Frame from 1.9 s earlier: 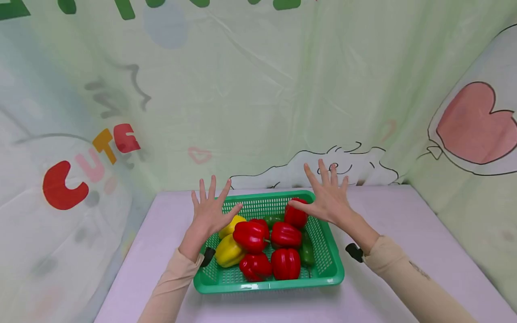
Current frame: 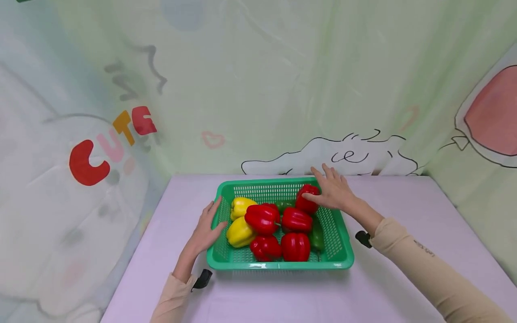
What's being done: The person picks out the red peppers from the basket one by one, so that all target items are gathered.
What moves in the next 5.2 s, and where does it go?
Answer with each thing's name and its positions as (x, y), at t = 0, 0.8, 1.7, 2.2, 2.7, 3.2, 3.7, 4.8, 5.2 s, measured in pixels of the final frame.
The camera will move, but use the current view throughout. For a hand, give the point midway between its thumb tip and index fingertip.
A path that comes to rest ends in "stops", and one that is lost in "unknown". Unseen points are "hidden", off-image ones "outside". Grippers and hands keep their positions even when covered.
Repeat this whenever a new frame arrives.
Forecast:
red bell pepper: (263, 218) (262, 217) (265, 210) (276, 197) (291, 183) (313, 168) (339, 162) (364, 185) (366, 190)
right hand: (320, 182) (277, 213) (279, 209) (286, 196) (303, 180) (325, 164) (351, 159) (376, 180) (378, 184)

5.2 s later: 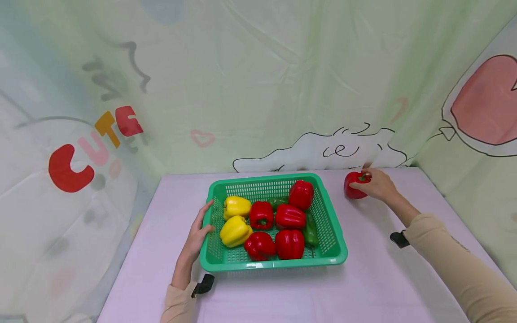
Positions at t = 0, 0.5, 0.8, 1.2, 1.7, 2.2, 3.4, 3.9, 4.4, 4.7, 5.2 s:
red bell pepper: (291, 217) (291, 217) (291, 217) (291, 217) (291, 217) (291, 217) (287, 219) (286, 220) (287, 218) (286, 213) (288, 204)
right hand: (369, 178) (366, 178) (365, 177) (354, 175) (330, 179) (305, 190) (289, 214) (292, 219) (294, 216) (296, 211) (303, 202)

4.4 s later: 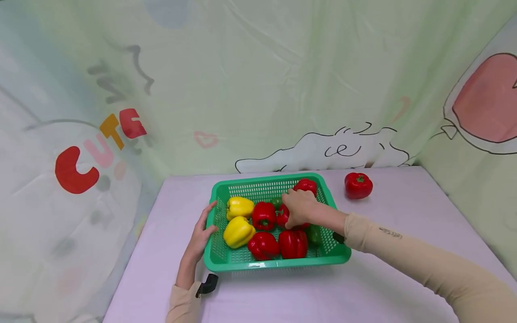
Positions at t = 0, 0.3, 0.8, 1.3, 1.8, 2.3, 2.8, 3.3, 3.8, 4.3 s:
red bell pepper: (290, 217) (289, 213) (291, 203) (307, 194) (334, 181) (359, 191) (367, 205) (369, 207) stops
right hand: (297, 216) (299, 211) (306, 201) (321, 191) (350, 179) (374, 191) (381, 203) (383, 207) (383, 205) (381, 195)

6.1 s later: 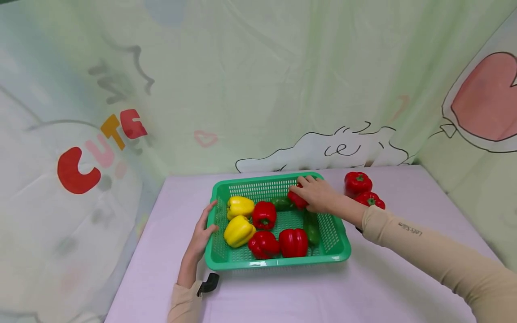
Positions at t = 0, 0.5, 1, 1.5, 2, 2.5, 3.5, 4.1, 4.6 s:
red bell pepper: (297, 196) (298, 193) (306, 182) (318, 175) (346, 161) (377, 157) (384, 181) stops
right hand: (310, 199) (311, 192) (321, 183) (337, 176) (364, 163) (394, 158) (402, 182) (404, 178) (381, 180)

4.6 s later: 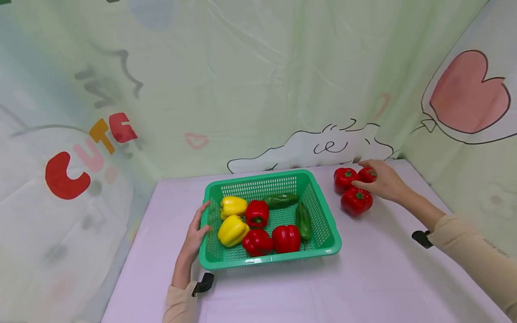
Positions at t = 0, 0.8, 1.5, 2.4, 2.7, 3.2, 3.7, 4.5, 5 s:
red bell pepper: (286, 239) (286, 239) (285, 238) (284, 239) (285, 239) (288, 233) (289, 225) (299, 211) (314, 199)
right hand: (368, 175) (315, 201) (296, 233) (289, 226) (290, 224) (293, 224) (297, 223) (308, 211) (325, 198)

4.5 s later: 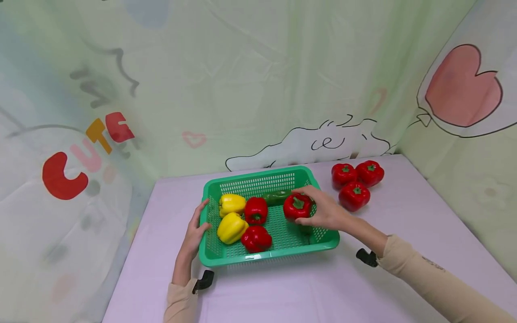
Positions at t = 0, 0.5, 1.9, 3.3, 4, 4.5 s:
red bell pepper: (297, 207) (312, 195) (383, 179) (383, 193) stops
right hand: (307, 207) (323, 194) (392, 176) (391, 190) (389, 185) (344, 179)

